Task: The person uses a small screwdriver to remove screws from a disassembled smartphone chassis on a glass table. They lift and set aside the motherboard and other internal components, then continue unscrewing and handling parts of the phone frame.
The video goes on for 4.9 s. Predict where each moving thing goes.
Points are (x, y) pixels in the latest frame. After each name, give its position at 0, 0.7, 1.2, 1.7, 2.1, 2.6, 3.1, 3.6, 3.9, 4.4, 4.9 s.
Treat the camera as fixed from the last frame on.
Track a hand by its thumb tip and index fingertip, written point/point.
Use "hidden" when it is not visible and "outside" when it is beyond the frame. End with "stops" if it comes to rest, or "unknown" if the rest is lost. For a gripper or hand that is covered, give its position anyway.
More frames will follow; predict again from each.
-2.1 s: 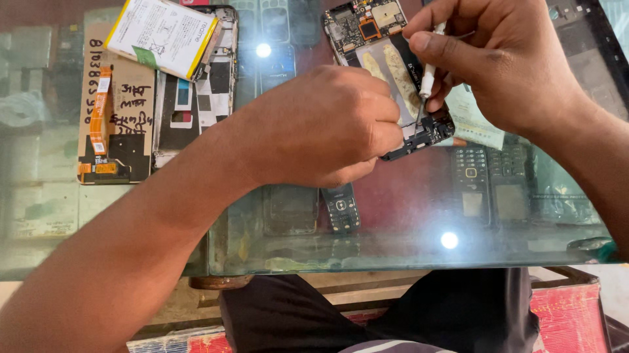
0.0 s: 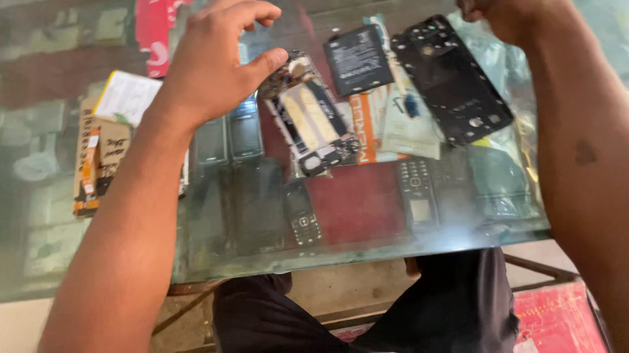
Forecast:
opened smartphone chassis with circuit board: (310, 116) (319, 180) (316, 194) (316, 193) (311, 192) stops
small white screwdriver with black cap: hidden (342, 74) (360, 50) (365, 61) (380, 74) (381, 79) (383, 81) (390, 90) (384, 93) (388, 102) (383, 108)
left hand: (285, 59)/(280, 24) (285, 153)/(298, 105) (278, 125)/(289, 113) (279, 116)/(292, 112) (272, 118)/(289, 111) (271, 115)/(287, 111) (285, 125)/(287, 112) (287, 134)/(289, 115) stops

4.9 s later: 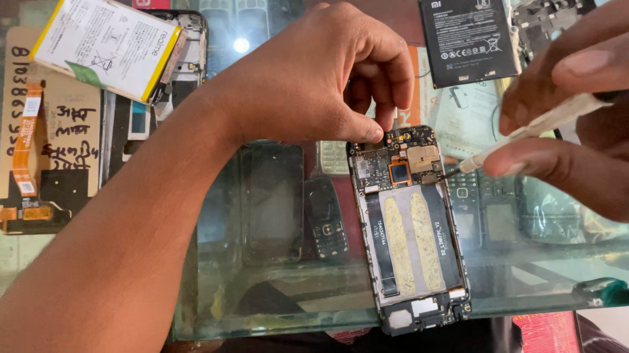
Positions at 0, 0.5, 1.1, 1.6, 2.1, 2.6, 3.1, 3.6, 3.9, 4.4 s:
opened smartphone chassis with circuit board: (408, 229) (407, 221) (402, 220) (395, 178) (396, 176) (386, 147) (390, 145) (382, 143) (386, 141) (387, 139)
small white screwdriver with black cap: (531, 131) (512, 131) (511, 119) (524, 56) (598, 20) (476, 125) (448, 176) (436, 186) (428, 172) (502, 133)
left hand: (378, 140)/(393, 116) (379, 137)/(393, 103) (373, 132)/(391, 100) (362, 84)/(368, 61) (367, 82)/(363, 52) (366, 52)/(350, 33) (358, 40)/(353, 26) (357, 35)/(356, 29) (370, 67)/(372, 40) (369, 67)/(371, 39)
right hand: (495, 161)/(520, 88) (504, 154)/(498, 122) (480, 126)/(473, 104) (503, 58)/outside outside/(576, 3) (425, 162)/(429, 122) (428, 248)/(409, 195) (424, 243)/(413, 200) (417, 241)/(414, 192) (492, 146)/(464, 141)

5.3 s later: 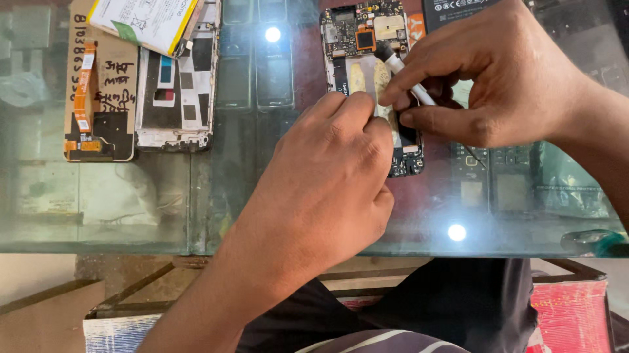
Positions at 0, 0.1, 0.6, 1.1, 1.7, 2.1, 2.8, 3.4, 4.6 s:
opened smartphone chassis with circuit board: (372, 88) (373, 90) (383, 95) (388, 105) (397, 103) (395, 105) (396, 103) (395, 104) (391, 95)
small white screwdriver with black cap: (427, 100) (425, 102) (441, 106) (460, 168) (485, 248) (471, 236) (466, 233) (458, 234) (449, 227)
left hand: (369, 179)/(363, 166) (372, 180)/(364, 164) (366, 129)/(370, 111) (362, 142)/(379, 109) (352, 164)/(370, 122) (351, 168)/(365, 123) (357, 165)/(421, 94) (364, 171)/(424, 94) (359, 166)/(423, 99)
right hand: (412, 116)/(397, 96) (411, 121)/(398, 97) (424, 113)/(413, 96) (549, 130)/(559, 115) (471, 240)/(481, 211) (461, 224)/(468, 204) (452, 222)/(463, 203) (451, 223)/(454, 209) (437, 213)/(438, 197)

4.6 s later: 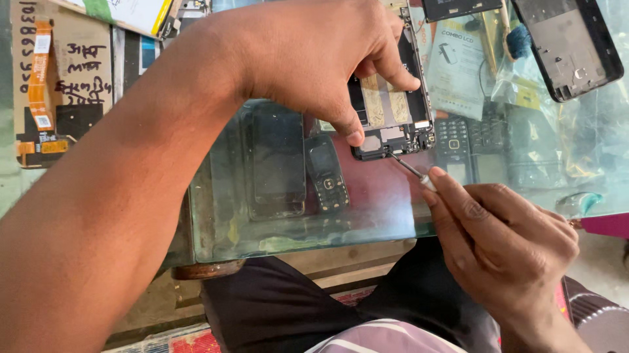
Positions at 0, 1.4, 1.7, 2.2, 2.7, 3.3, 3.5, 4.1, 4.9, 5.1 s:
opened smartphone chassis with circuit board: (384, 74) (393, 76) (393, 78) (388, 81) (385, 81) (386, 82) (384, 82) (383, 81) (386, 86) (385, 88)
small white screwdriver with black cap: (448, 198) (520, 161) (532, 45) (500, 44) (483, 57) (475, 62) (471, 60) (477, 73) (478, 71) (470, 68)
left hand: (356, 146)/(413, 77) (345, 144)/(411, 85) (357, 127)/(400, 91) (370, 142)/(384, 95) (370, 141)/(381, 97) (370, 144)/(383, 95) (369, 145)/(382, 96) (370, 143)/(380, 96) (371, 155)/(385, 102) (369, 160)/(387, 101)
right hand: (434, 187)/(437, 169) (513, 162)/(527, 145) (529, 70)/(532, 73) (520, 33)/(508, 41) (471, 66)/(464, 59) (435, 101)/(444, 60) (438, 98)/(466, 6) (439, 101)/(460, 25) (424, 127)/outside (439, 109)/outside

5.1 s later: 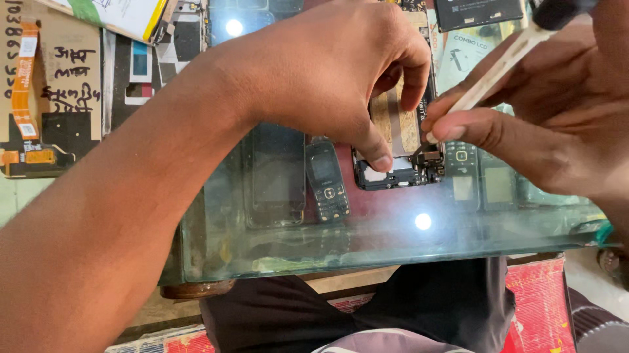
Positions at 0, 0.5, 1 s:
opened smartphone chassis with circuit board: (394, 96) (396, 90) (388, 84)
small white screwdriver with black cap: (489, 78) (520, 320) hidden
left hand: (375, 172)/(396, 109) (377, 162)/(401, 93) (364, 142)/(372, 72)
right hand: (451, 121)/outside (479, 94)/(466, 67) (534, 268)/(549, 266)

